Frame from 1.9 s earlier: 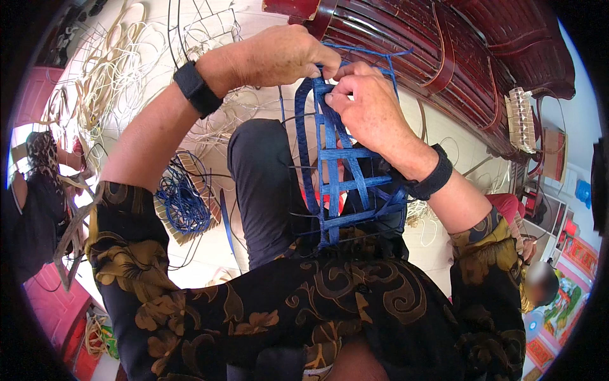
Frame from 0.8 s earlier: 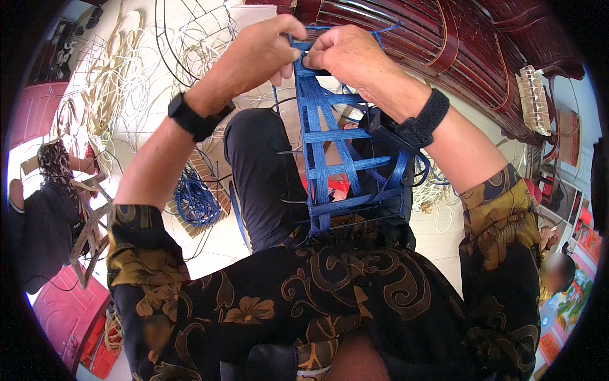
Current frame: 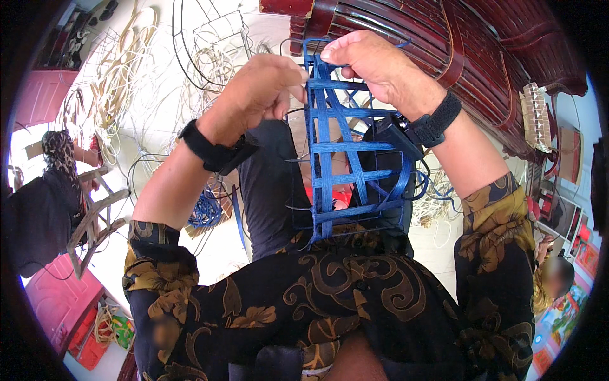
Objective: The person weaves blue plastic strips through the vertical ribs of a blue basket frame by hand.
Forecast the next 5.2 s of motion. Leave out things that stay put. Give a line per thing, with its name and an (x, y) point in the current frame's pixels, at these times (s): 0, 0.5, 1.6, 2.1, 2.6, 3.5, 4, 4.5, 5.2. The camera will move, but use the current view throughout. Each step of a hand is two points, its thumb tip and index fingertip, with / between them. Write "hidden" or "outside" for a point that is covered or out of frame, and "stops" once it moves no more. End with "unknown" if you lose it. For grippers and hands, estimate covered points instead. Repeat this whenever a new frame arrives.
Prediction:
long blue plastic strip: (341, 119) (343, 120) (341, 99) (340, 97) (341, 98) (348, 98) (347, 100) (342, 106) (341, 103)
left hand: (305, 72)/(306, 81) (317, 68)/(313, 73) (294, 47)/(298, 44) (316, 44)/(318, 38) (311, 42)/(311, 41) (312, 35)/(317, 46) (311, 39)/(317, 48) (307, 32)/(316, 41) (308, 27)/(314, 29)
right hand: (320, 55)/(318, 60) (315, 49)/(314, 53) (329, 39)/(329, 44) (319, 42)/(322, 49) (322, 40)/(330, 47) (316, 51)/(332, 51) (326, 57)/(336, 61) (317, 53)/(326, 59) (323, 27)/(333, 32)

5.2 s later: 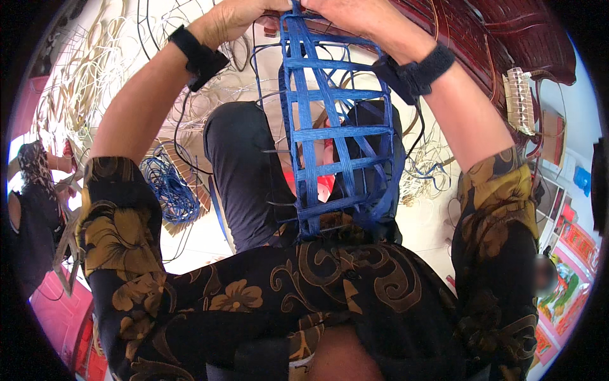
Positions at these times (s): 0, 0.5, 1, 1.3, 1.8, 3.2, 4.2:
long blue plastic strip: (322, 84) (309, 80) (309, 76) (303, 46) (297, 33) (308, 96) (344, 158)
left hand: (284, 3)/(292, 5) outside/(285, 1) outside outside outside outside/(275, 4) outside
right hand: (303, 2)/(313, 8) (288, 6)/(297, 9) (275, 7)/(279, 12) outside outside (376, 43)/(376, 52) (485, 268)/(480, 260)

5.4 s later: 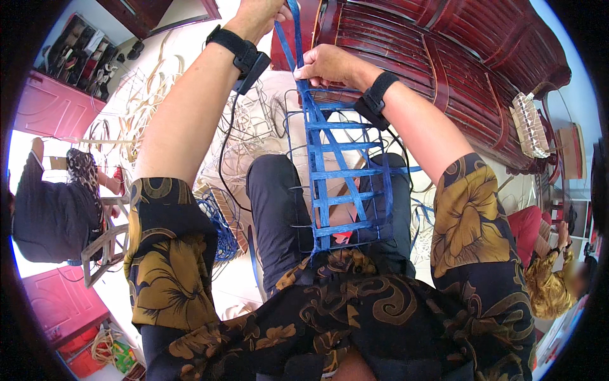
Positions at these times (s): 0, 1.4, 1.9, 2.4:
long blue plastic strip: (322, 122) (336, 126) (327, 133) (339, 133)
left hand: outside (331, 51)/(330, 59) unknown

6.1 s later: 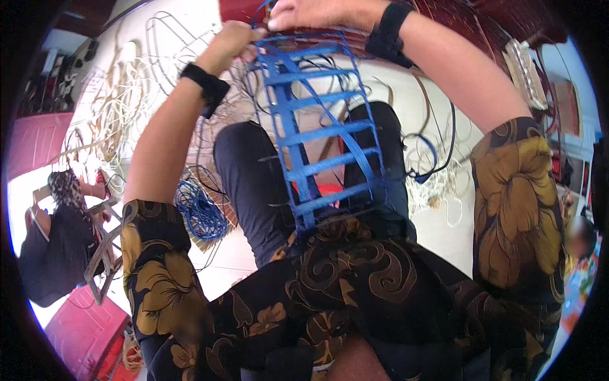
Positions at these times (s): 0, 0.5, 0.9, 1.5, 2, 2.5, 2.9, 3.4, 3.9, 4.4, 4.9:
blue wire basket frame: (320, 131) (304, 128) (301, 126) (273, 124) (241, 131) (271, 127) (306, 143) (314, 140) (313, 136) stops
long blue plastic strip: (312, 93) (325, 127) (345, 145) (399, 176) (432, 222) (175, 26) (230, 42) (258, 30) (237, 42) (236, 30) (237, 20)
left hand: (262, 28)/(258, 40) (212, 18)/(218, 25) (207, 18)/(216, 24) (219, 24)/(220, 34) (188, 29)/(191, 35) outside/(155, 1) outside outside (203, 14)/(211, 23) unknown
right hand: (273, 24)/(280, 20) (394, 219)/(391, 190) (502, 210)/(501, 199) (481, 187)/(478, 184) (550, 240)/(550, 235) (463, 184)/(464, 169) (282, 52)/(283, 41) outside (252, 31)/(257, 37) outside/(221, 5) outside

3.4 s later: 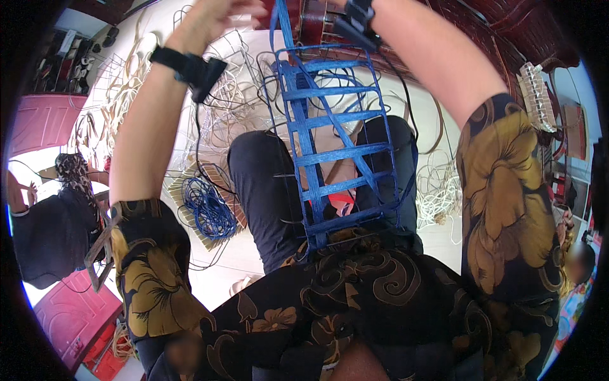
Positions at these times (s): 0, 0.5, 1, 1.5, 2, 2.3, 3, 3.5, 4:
blue wire basket frame: (335, 148) (336, 144) (337, 143) (337, 143) (337, 143) (337, 143) (339, 136) stops
long blue plastic strip: (285, 33) (262, 43) (263, 31) (266, 21) (271, 36) (321, 84) (323, 87) (320, 76) (275, 22)
left hand: outside (230, 12)/(236, 21) unknown
right hand: outside (282, 33)/(286, 39) outside/(252, 4) outside outside unknown

